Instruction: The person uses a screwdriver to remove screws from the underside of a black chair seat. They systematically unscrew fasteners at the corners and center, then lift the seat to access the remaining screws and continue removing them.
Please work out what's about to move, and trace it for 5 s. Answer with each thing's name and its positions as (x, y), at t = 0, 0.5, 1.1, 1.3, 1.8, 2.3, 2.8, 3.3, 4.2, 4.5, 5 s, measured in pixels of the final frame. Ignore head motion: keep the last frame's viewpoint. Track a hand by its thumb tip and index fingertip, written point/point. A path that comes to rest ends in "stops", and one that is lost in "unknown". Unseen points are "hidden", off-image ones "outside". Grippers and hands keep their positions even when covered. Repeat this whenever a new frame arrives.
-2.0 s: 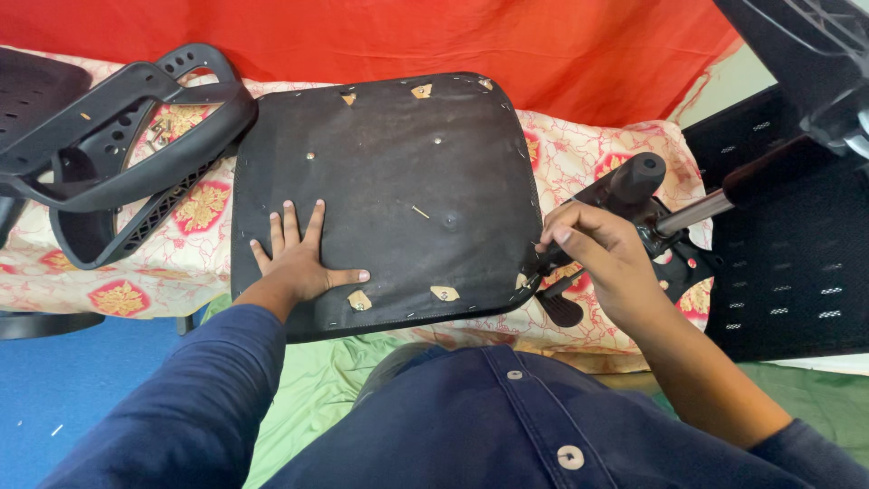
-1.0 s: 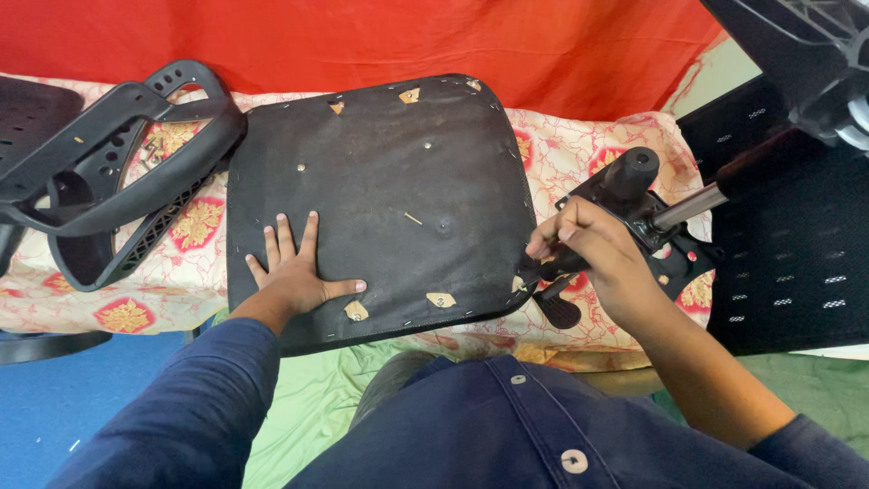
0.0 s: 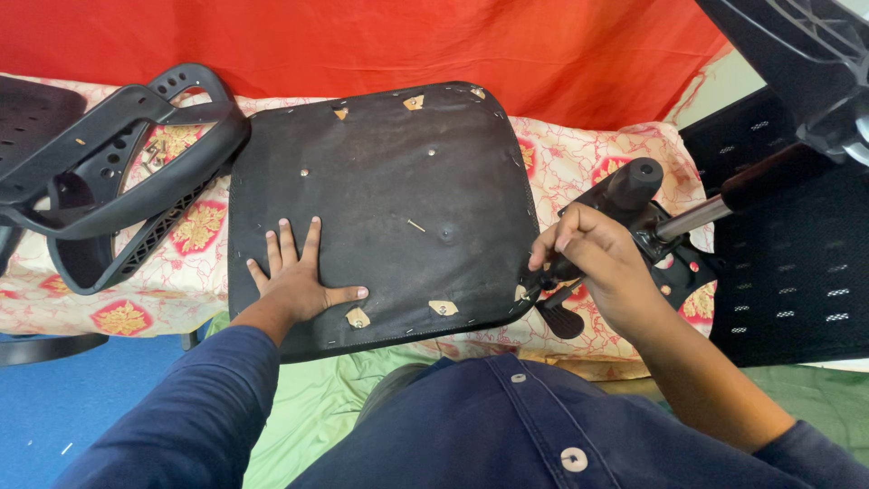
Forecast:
black-handled screwdriver: (557, 269) (563, 252) (561, 250) (558, 262) (556, 259) (564, 252) (563, 265) (555, 270) (558, 269) (554, 259) (552, 269)
right hand: (563, 238)/(565, 250) (575, 232)/(548, 244) (581, 227)/(543, 233) (563, 235)/(556, 244) (568, 235)/(542, 248) (582, 233)/(543, 238) (564, 233)/(566, 239) (556, 244)/(556, 249) (554, 238)/(556, 245) (566, 240)/(532, 245) (554, 231)/(540, 241)

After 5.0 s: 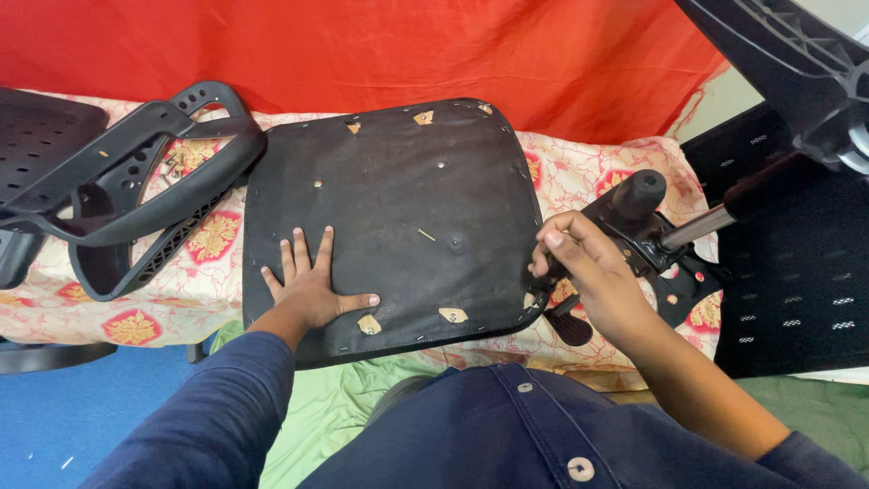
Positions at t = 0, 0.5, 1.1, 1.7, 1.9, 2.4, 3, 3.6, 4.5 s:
black-handled screwdriver: (554, 273) (557, 270) (550, 275) (555, 264) (555, 271) (567, 262) (568, 272) (561, 279) (559, 276)
right hand: (555, 236)/(542, 246) (554, 246)/(565, 250) (550, 250)/(558, 255) (570, 243)/(543, 248) (564, 245)/(563, 255) (543, 255)/(559, 257) (579, 290)/(576, 250) (582, 287)/(568, 258) (584, 282)/(568, 256)

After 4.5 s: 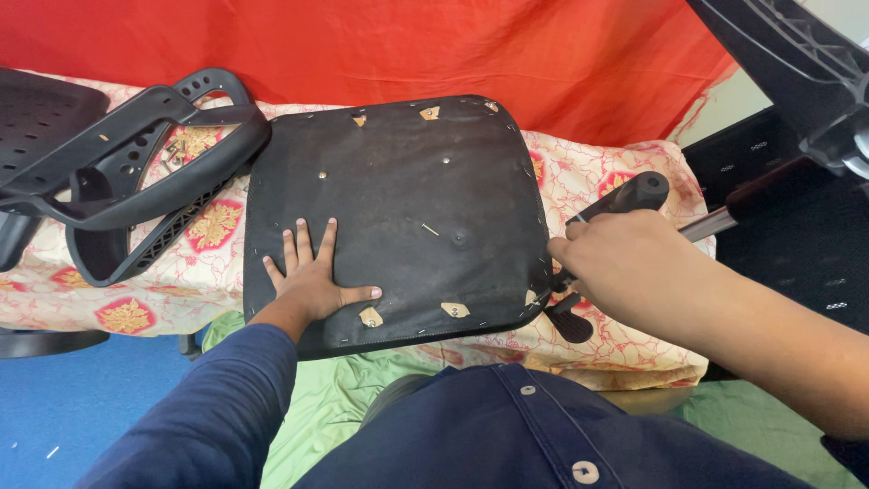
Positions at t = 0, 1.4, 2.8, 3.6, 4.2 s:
black-handled screwdriver: (563, 278) (562, 297) (561, 293) (562, 290) (565, 286)
right hand: (588, 286)/(573, 259) (573, 302)/(606, 296) (568, 303)/(584, 285) (593, 290)/(584, 277) (601, 285)/(576, 256)

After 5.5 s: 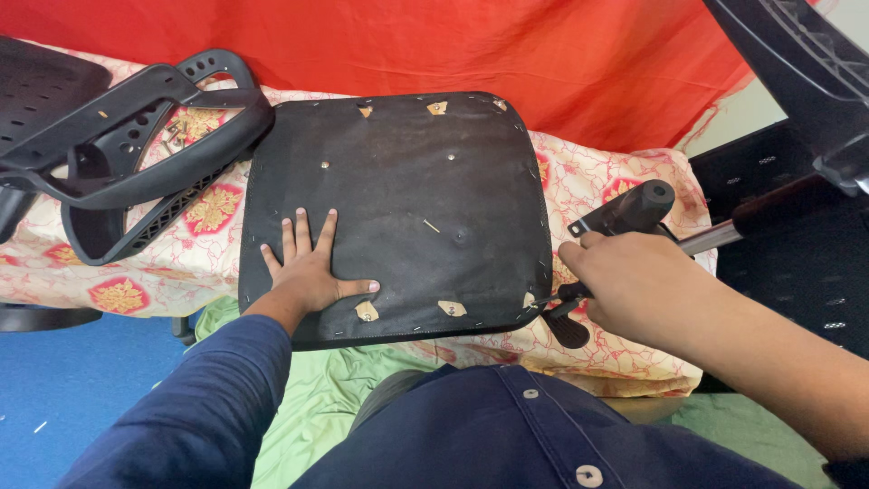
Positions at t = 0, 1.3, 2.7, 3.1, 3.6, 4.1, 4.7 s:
black-handled screwdriver: (572, 292) (565, 247) (562, 248) (587, 255) (588, 252) (574, 253) (576, 250)
long metal screw: (430, 225) (430, 225) hidden hidden (487, 251) (501, 267) (478, 240)
left hand: (379, 294)/(331, 210) (380, 296)/(331, 212) (472, 276)/(491, 265) (467, 265)/(482, 250) (481, 258)/(484, 243) (489, 267)/(501, 248) (475, 244)/(477, 236)
right hand: (601, 304)/(577, 264) (564, 263)/(580, 249) (557, 255)/(572, 252) (580, 270)/(599, 253) (581, 266)/(599, 248) (572, 267)/(583, 248) (575, 261)/(585, 246)

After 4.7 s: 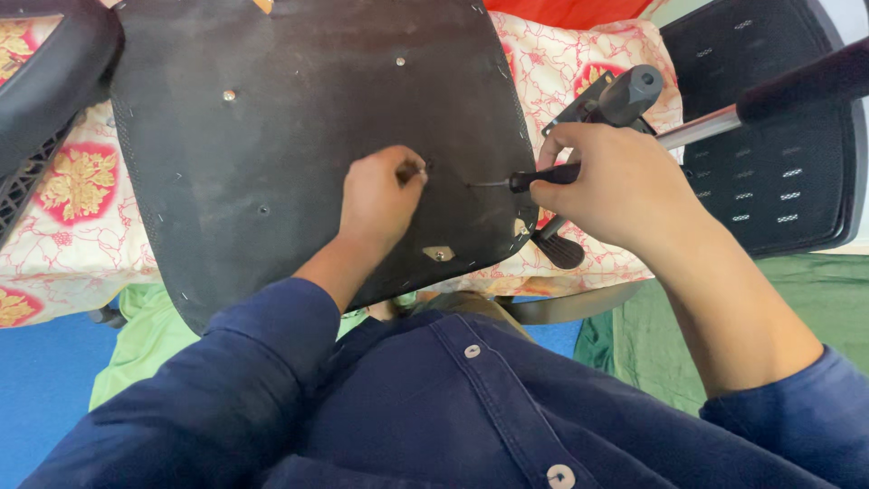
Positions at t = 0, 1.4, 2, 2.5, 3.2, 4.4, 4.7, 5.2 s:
black-handled screwdriver: (540, 178) (503, 134) (479, 132) (468, 141) (466, 144) (426, 137) (435, 141) (467, 142)
left hand: (419, 176)/(420, 166) (443, 175)/(434, 165) (440, 184)/(435, 169) (436, 188)/(434, 174) (437, 187)/(438, 175) (442, 188)/(440, 175) (365, 178)/(351, 157) (246, 194)/(241, 223)
right hand: (540, 193)/(551, 171) (492, 148)/(512, 128) (472, 135)/(494, 129) (462, 146)/(489, 134) (461, 147)/(486, 133) (411, 86)/(400, 133) (428, 100)/(429, 106) (491, 107)/(454, 122)

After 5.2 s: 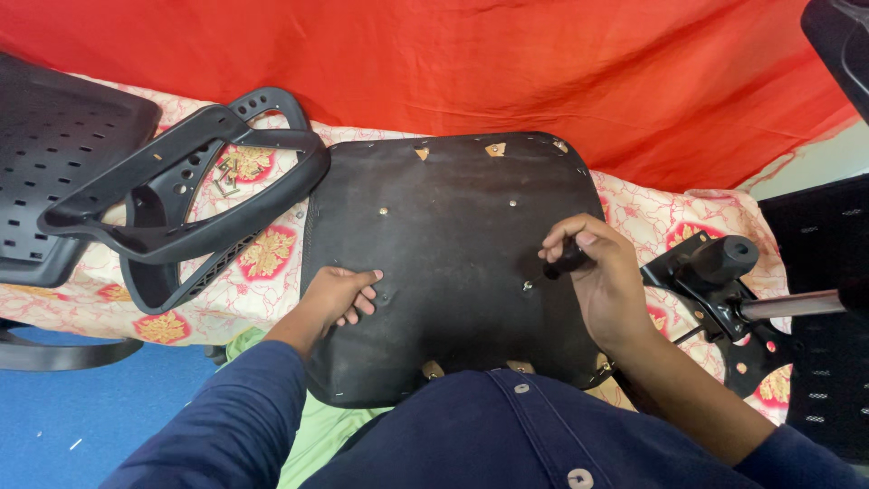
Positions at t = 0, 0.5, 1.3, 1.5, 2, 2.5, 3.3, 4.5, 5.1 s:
black-handled screwdriver: (562, 262) (559, 268) (562, 267) (556, 259) (551, 268) (553, 255) (557, 260) (561, 266) (540, 275)
long metal screw: (527, 287) (528, 290) (520, 285) (515, 285) (511, 287) (509, 285) (520, 284) (526, 290) (526, 295)
right hand: (584, 240)/(554, 246) (575, 233)/(578, 239) (580, 228)/(578, 232) (586, 233)/(554, 231) (565, 229)/(570, 239) (585, 229)/(555, 228) (585, 230)/(560, 242) (572, 215)/(555, 236) (539, 251)/(544, 263)

